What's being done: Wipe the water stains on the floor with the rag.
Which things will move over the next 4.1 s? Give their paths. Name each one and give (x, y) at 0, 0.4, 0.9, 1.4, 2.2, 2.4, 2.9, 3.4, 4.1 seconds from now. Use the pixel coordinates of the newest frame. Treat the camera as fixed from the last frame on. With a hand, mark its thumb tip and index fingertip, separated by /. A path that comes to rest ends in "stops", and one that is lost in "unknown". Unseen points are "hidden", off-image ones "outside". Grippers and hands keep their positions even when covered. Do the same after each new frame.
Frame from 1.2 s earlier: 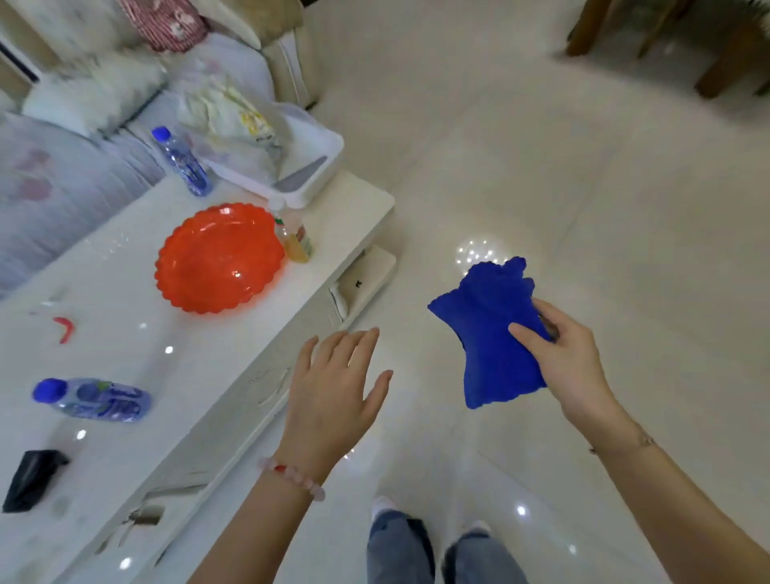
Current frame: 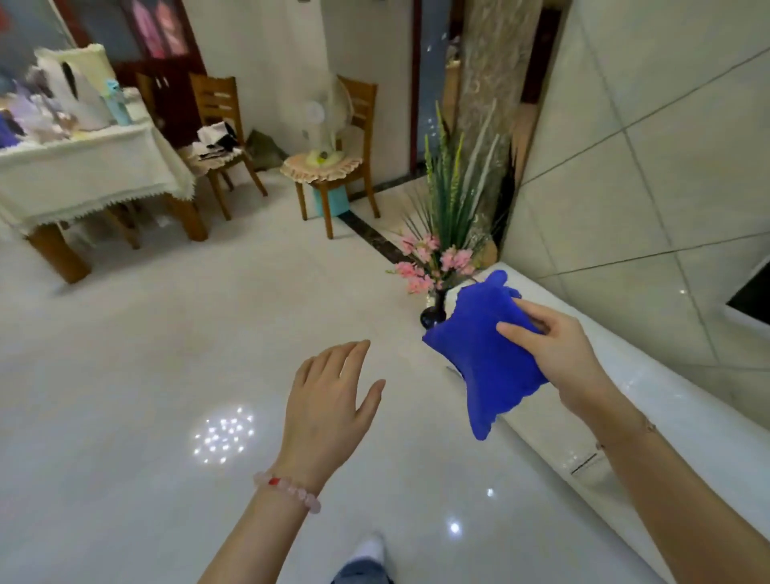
blue cloth rag: (486, 349) (491, 310) (528, 281) (591, 233) (569, 234) (564, 240) (552, 270) (547, 295) (545, 300)
left hand: (378, 377)/(363, 348) (407, 304)/(408, 285) (459, 262)/(462, 252) (523, 229)/(523, 224) (553, 234)/(553, 255) (545, 243)/(551, 256) (537, 262)/(543, 262) (531, 285)/(534, 281) (516, 296)/(518, 291)
right hand: (499, 319)/(497, 296) (514, 285)/(515, 267) (549, 263)/(551, 252) (605, 226)/(610, 210) (583, 210)/(593, 207) (578, 221)/(589, 217) (573, 274)/(581, 269) (561, 307)/(572, 303) (560, 317)/(568, 322)

